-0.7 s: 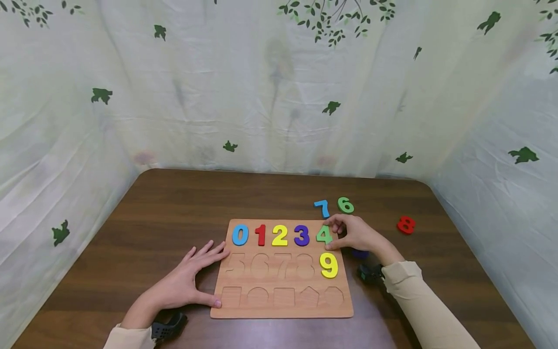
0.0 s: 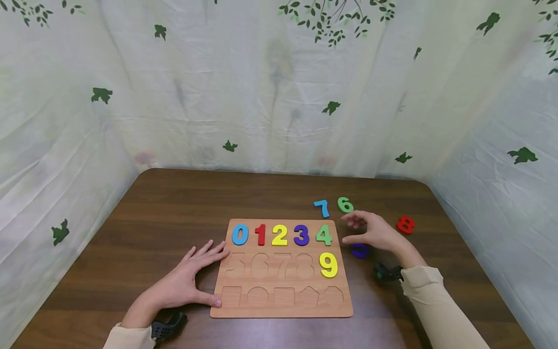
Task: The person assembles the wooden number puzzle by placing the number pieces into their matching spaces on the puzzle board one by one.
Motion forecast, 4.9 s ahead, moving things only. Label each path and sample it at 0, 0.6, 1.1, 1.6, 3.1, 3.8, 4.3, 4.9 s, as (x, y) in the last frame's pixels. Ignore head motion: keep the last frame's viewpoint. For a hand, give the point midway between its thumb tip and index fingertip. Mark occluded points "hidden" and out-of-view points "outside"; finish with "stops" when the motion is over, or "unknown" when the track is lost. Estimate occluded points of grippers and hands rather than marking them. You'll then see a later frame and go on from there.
purple wooden number 5: (360, 251) (360, 251) (359, 247) (359, 247) (346, 236) (309, 234) (275, 243) (242, 260)
right hand: (333, 230) (343, 238) (345, 244) (348, 247) (337, 237) (302, 236) (268, 245) (235, 262)

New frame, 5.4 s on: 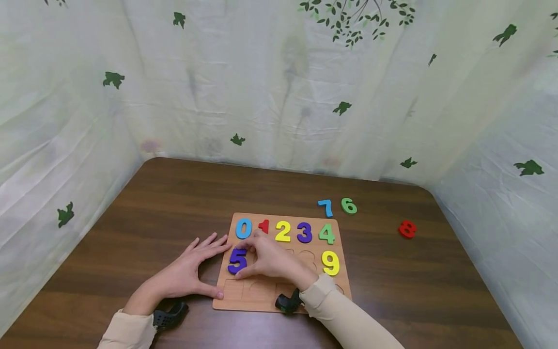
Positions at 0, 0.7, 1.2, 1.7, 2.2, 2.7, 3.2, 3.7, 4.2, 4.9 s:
right hand: (227, 263) (229, 260) (229, 261) (228, 261) (229, 260) (229, 259) (250, 239) (304, 203) (333, 198) (340, 203)

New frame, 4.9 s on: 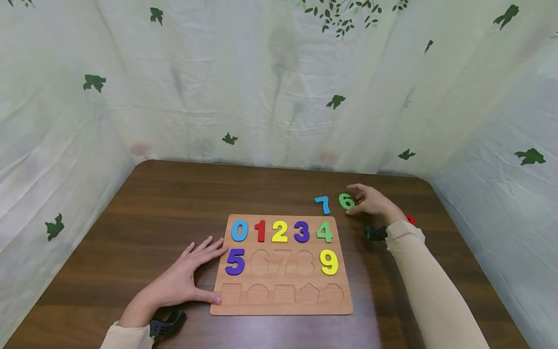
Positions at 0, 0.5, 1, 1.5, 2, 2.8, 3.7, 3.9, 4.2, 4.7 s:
green wooden number 6: (346, 202) (346, 201) (347, 202) (348, 202) (343, 202) (324, 212) (296, 235) (292, 237) (283, 242) (266, 251)
right hand: (338, 199) (337, 200) (337, 202) (339, 203) (334, 203) (315, 214) (287, 238) (282, 241) (275, 246) (258, 255)

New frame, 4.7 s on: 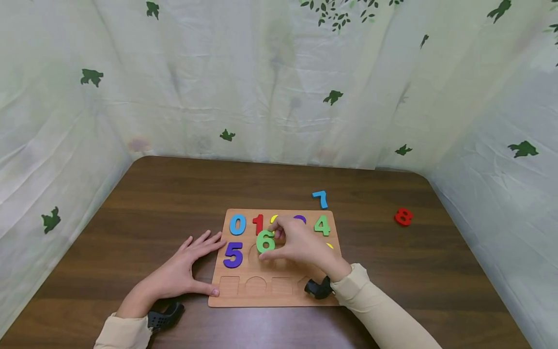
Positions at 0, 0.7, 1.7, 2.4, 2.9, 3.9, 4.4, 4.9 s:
green wooden number 6: (265, 242) (255, 254) stops
right hand: (257, 246) (246, 258) (248, 258) (258, 240) (281, 220) (253, 254) (250, 257) (253, 251)

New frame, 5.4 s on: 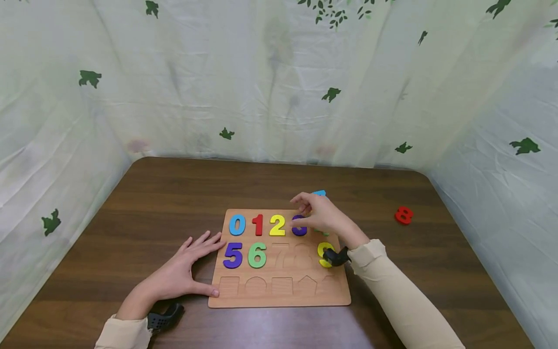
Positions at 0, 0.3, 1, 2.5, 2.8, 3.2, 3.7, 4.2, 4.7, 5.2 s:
blue wooden number 7: (320, 193) (320, 193) (321, 196) (324, 196) (327, 197) (325, 197) (320, 202) (316, 212) (310, 231) (300, 251)
right hand: (283, 214) (303, 198) (310, 197) (314, 198) (317, 199) (314, 200) (309, 205) (305, 216) (300, 235) (290, 256)

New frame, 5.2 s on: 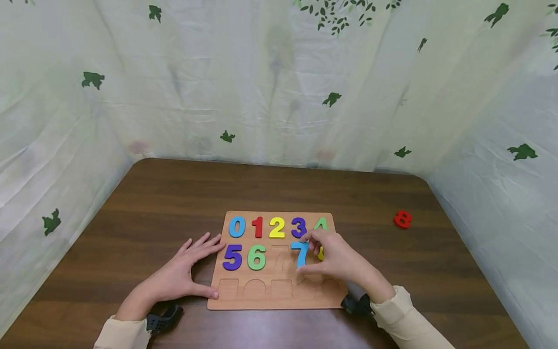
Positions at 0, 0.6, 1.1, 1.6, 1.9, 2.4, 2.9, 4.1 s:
blue wooden number 7: (301, 254) (285, 257) (280, 256) stops
right hand: (290, 258) (273, 262) (269, 260) (269, 260) (269, 260) (269, 260) (275, 252) (376, 202)

